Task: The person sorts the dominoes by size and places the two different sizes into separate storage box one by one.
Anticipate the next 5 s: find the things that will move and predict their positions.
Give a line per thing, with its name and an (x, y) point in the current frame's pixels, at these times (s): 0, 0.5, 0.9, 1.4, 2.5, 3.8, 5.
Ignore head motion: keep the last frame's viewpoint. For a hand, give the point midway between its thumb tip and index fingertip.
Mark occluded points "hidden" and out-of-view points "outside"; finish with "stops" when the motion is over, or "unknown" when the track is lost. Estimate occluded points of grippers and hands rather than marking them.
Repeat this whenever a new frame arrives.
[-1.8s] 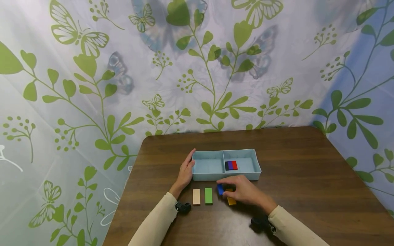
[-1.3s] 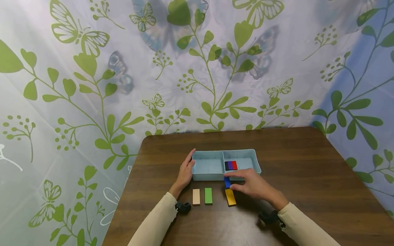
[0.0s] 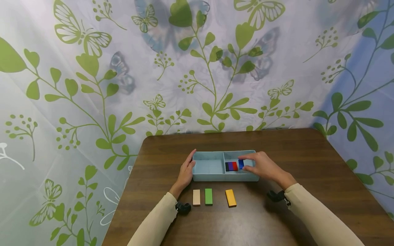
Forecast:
left hand: (197, 156) (197, 156) (198, 156) (198, 156) (195, 155) (194, 187) (198, 197)
right hand: (244, 164) (242, 165) (241, 166) (240, 165) (244, 153) (259, 152) (259, 152)

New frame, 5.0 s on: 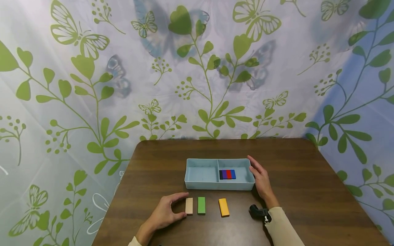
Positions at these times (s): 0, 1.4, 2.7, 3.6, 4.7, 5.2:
beige wooden domino: (189, 206) (189, 205) (191, 185) (208, 172) (214, 174) (214, 174)
left hand: (190, 206) (190, 205) (192, 186) (209, 172) (217, 173) (218, 174)

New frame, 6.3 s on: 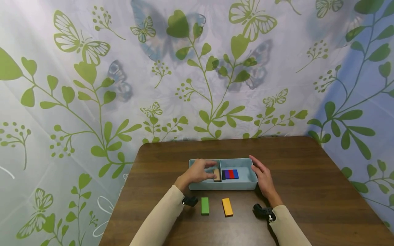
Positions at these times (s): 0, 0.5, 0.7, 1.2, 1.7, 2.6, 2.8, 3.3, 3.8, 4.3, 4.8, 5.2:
green domino: (205, 206) (205, 206) (205, 206) (205, 206) (205, 206) (205, 206) (205, 205) (205, 205) (202, 199) (203, 190) (201, 176) (203, 171)
left hand: (220, 171) (219, 171) (217, 174) (213, 186) (209, 197) (208, 206) (208, 205) (208, 205) (205, 200) (205, 192) (203, 178) (206, 172)

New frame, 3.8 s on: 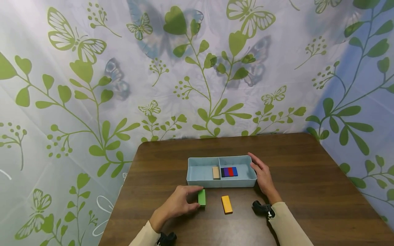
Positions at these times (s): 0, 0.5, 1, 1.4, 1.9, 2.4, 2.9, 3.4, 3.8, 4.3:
green domino: (202, 197) (202, 188) (200, 174) (202, 169) (205, 167) (208, 171) stops
left hand: (204, 197) (205, 189) (202, 176) (205, 170) (209, 168) (211, 171) (211, 171) (213, 172) stops

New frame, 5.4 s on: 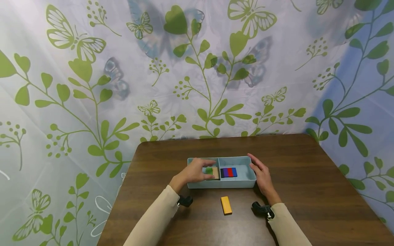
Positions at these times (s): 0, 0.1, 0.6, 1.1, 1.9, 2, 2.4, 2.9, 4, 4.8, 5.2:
yellow domino: (227, 205) (227, 205) (227, 205) (227, 205) (227, 205) (227, 205) (227, 205) (227, 206) (224, 203) (210, 186) (203, 173)
left hand: (218, 171) (219, 172) (223, 180) (225, 187) (228, 197) (228, 198) (228, 202) (230, 206) (227, 202) (213, 187) (206, 174)

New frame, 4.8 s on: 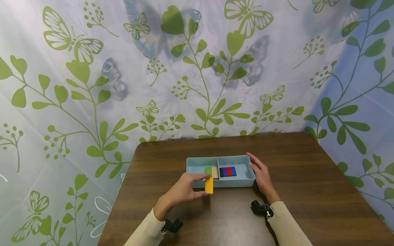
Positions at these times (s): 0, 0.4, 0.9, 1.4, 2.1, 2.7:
yellow domino: (209, 185) (202, 173) (199, 167) (200, 170) (202, 173) (202, 173)
left hand: (212, 187) (205, 174) (203, 168) (205, 171) (207, 173) (206, 175)

